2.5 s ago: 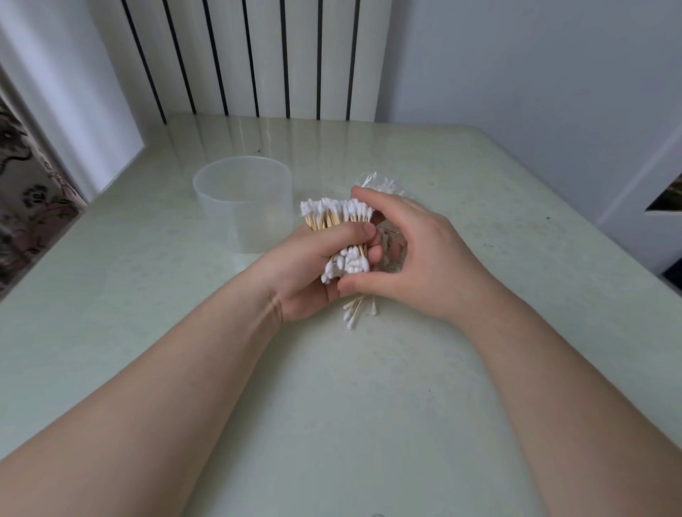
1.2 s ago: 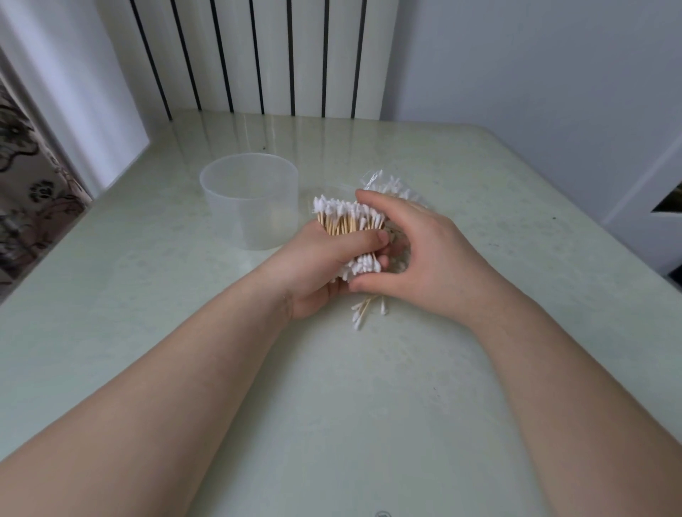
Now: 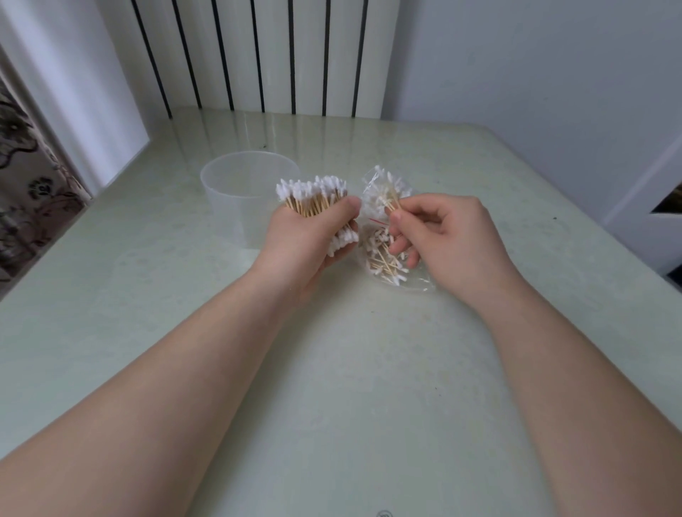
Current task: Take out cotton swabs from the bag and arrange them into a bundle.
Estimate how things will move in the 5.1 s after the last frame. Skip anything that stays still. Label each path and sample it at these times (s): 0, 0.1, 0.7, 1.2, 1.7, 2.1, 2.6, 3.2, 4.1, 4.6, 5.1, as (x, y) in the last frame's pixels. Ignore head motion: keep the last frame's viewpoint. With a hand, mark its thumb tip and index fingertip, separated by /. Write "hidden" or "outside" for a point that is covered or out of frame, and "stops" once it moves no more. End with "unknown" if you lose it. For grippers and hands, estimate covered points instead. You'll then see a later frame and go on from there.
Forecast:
large bundle of cotton swabs: (320, 212) (332, 217) (319, 215) (307, 213) (329, 215) (327, 218) (334, 228) (329, 224) (332, 225) (336, 223) (342, 226)
clear plastic bag of cotton swabs: (391, 232) (391, 232) (391, 232) (391, 232) (391, 232) (391, 232) (391, 232) (396, 217) (394, 211) stops
small bunch of cotton swabs: (394, 206) (384, 207) (358, 221) (377, 229) (368, 217) hidden hidden hidden hidden hidden hidden
small bunch of cotton swabs: hidden hidden hidden hidden hidden hidden hidden hidden (422, 209) (398, 190) (383, 192)
left hand: (360, 206)/(356, 204) (377, 209)/(372, 211) (351, 200)/(358, 202) (342, 198)/(339, 199) (372, 205)/(369, 205) (360, 203)/(361, 206) (375, 218)/(375, 222) (364, 222)/(359, 229) (368, 223)/(366, 221) (375, 217)/(371, 212) (384, 219)/(383, 207)
right hand: (397, 211)/(388, 216) (386, 217)/(376, 221) (378, 235)/(370, 226) (381, 239)/(370, 221) (372, 227)/(374, 207) (360, 261)/(360, 234) (359, 263)/(370, 248) (371, 254)/(372, 226) (421, 211)/(411, 201) (411, 195)/(412, 183) (393, 203)/(393, 190)

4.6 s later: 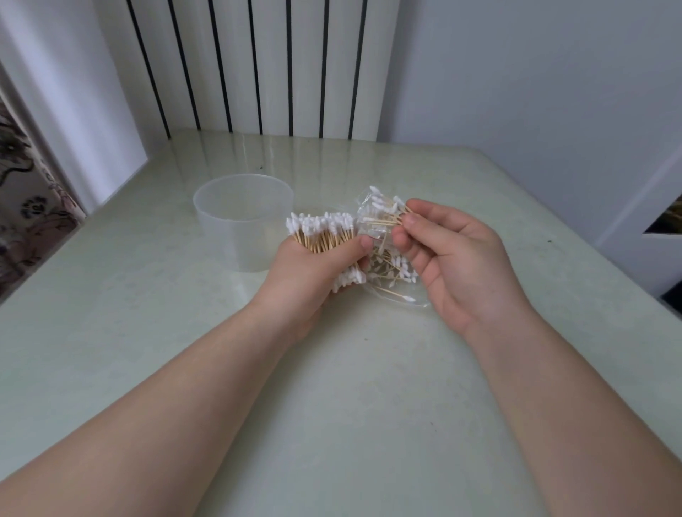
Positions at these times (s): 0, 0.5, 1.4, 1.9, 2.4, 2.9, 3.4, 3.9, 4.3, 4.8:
large bundle of cotton swabs: (329, 247) (335, 251) (323, 249) (318, 244) (335, 252) (339, 260) (344, 256) (343, 259) (337, 253) (334, 257)
small bunch of cotton swabs: (391, 215) (376, 217) (349, 248) (344, 254) hidden hidden hidden hidden hidden hidden
left hand: (368, 242)/(365, 237) (377, 244)/(377, 232) (359, 223)/(366, 240) (356, 235)/(356, 249) (373, 254)/(378, 238) (374, 266)/(385, 253) (384, 271)/(388, 252) (381, 275)/(388, 255) (375, 260)/(379, 247) (376, 264)/(380, 251)
right hand: (404, 221)/(405, 209) (386, 229)/(386, 216) (347, 263)/(351, 238) (344, 270)/(346, 258) (332, 305)/(353, 209) (341, 308)/(353, 217) (336, 316)/(351, 226) (329, 314)/(336, 217) (344, 297)/(357, 206) (336, 305)/(351, 214)

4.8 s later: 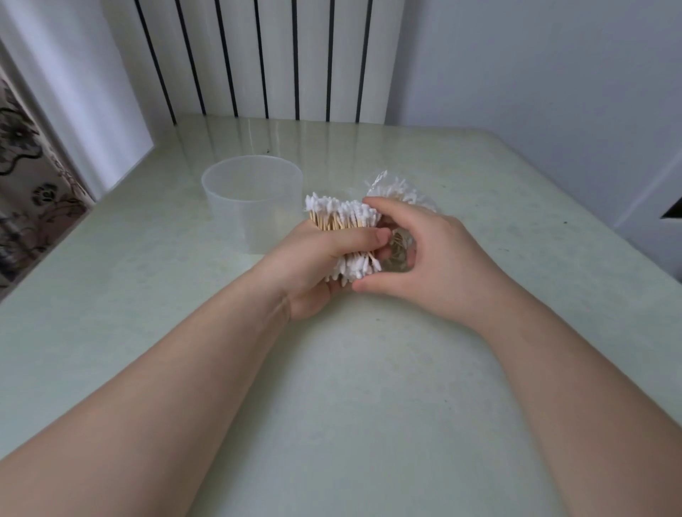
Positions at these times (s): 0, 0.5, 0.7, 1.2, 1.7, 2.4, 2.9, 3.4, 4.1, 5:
large bundle of cotton swabs: (345, 236) (336, 229) (342, 233) (341, 232) (336, 231) (331, 225) (330, 220) (336, 223) (316, 219) (352, 236)
clear plastic bag of cotton swabs: (399, 223) (399, 223) (404, 219) (403, 215) (403, 213) (396, 201) stops
small bunch of cotton swabs: hidden hidden hidden hidden (407, 253) (423, 209) (403, 212) (383, 216) (387, 229) (382, 225)
left hand: (389, 243)/(393, 229) (377, 231)/(378, 225) (381, 235)/(377, 226) (379, 234)/(380, 227) (377, 234)/(377, 223) (367, 226)/(365, 221) (363, 215)/(370, 208) (369, 222)/(383, 205) (351, 210)/(350, 207) (387, 229)/(393, 225)
right hand: (349, 284)/(362, 192) (393, 259)/(382, 234) (385, 264)/(385, 244) (397, 259)/(388, 250) (394, 254)/(382, 255) (414, 203)/(414, 191) (395, 207)/(396, 195) (380, 223)/(375, 212) (400, 235)/(393, 224) (383, 220)/(382, 205)

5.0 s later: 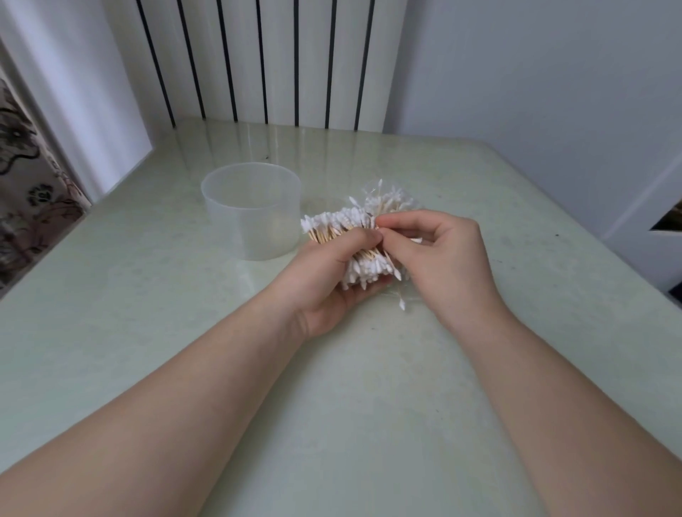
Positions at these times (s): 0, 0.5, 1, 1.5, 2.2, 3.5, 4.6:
large bundle of cotton swabs: (350, 245) (333, 238) (317, 227) (329, 234) (360, 247) (356, 251) (355, 254)
small bunch of cotton swabs: (379, 236) (370, 244) (367, 251) (380, 240) (400, 223) (386, 246) hidden
left hand: (383, 240)/(389, 235) (366, 229)/(376, 226) (351, 210)/(354, 210) (362, 219)/(370, 218) (399, 258)/(409, 247) (389, 253)/(398, 241) (393, 256)/(404, 257)
right hand: (380, 231)/(379, 217) (377, 235)/(364, 218) (370, 246)/(356, 230) (354, 268)/(369, 222) (396, 214)/(392, 230) (388, 227)/(375, 215) (353, 303)/(362, 211)

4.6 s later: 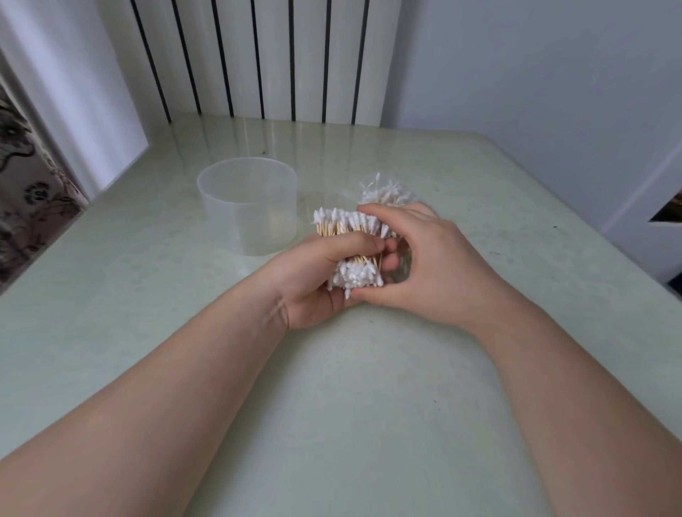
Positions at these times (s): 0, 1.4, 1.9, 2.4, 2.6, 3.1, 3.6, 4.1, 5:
large bundle of cotton swabs: (352, 247) (330, 232) (333, 236) (333, 235) (330, 235) (321, 229) (323, 227) (345, 237) (337, 229)
clear plastic bag of cotton swabs: (390, 205) (391, 217) (392, 221) (395, 220) (397, 221) (391, 229) stops
small bunch of cotton swabs: hidden hidden hidden hidden (397, 270) (398, 252) (403, 218) (394, 214) (401, 207)
left hand: (389, 248)/(400, 250) (373, 229)/(365, 217) (371, 241)/(377, 233) (371, 237)/(371, 227) (369, 237)/(366, 229) (358, 228)/(352, 218) (362, 225)/(351, 207) (383, 241)/(385, 219) (375, 218)/(380, 216)
right hand: (351, 296)/(358, 204) (390, 259)/(363, 236) (401, 267)/(378, 255) (392, 266)/(368, 266) (382, 265)/(380, 272) (407, 253)/(388, 247) (422, 221)/(415, 204) (401, 212)/(404, 201) (397, 208)/(407, 194)

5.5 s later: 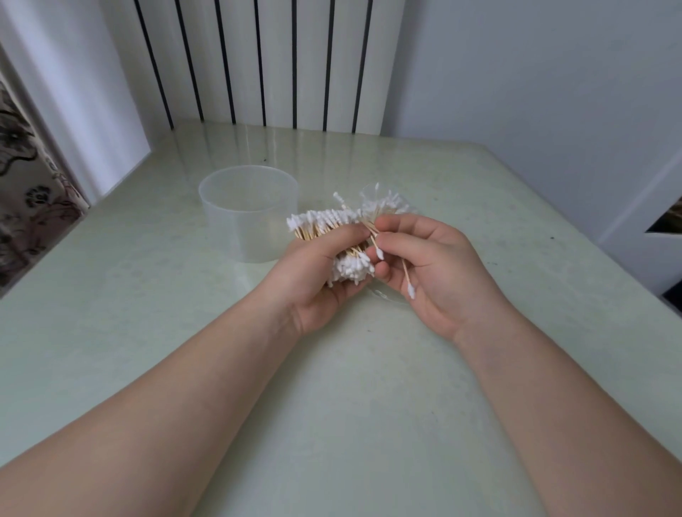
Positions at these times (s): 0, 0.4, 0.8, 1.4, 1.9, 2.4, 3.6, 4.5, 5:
large bundle of cotton swabs: (335, 242) (337, 244) (338, 242) (335, 241) (335, 244) (330, 240) (341, 252) (352, 258) (353, 259)
small bunch of cotton swabs: (376, 233) (375, 235) (390, 218) (378, 226) (364, 244) hidden hidden hidden hidden
left hand: (371, 231)/(376, 225) (378, 242)/(380, 227) (375, 237)/(380, 233) (367, 235)/(375, 233) (367, 237)/(379, 234) (365, 235)/(365, 229) (373, 246)/(382, 248) (384, 256)/(393, 258) (392, 261)/(396, 257)
right hand: (373, 241)/(375, 225) (372, 241)/(376, 230) (391, 226)/(395, 217) (381, 234)/(386, 225) (366, 247)/(362, 242) (423, 257)/(398, 220) (348, 305)/(358, 209) (347, 304)/(351, 220) (344, 309)/(350, 224)

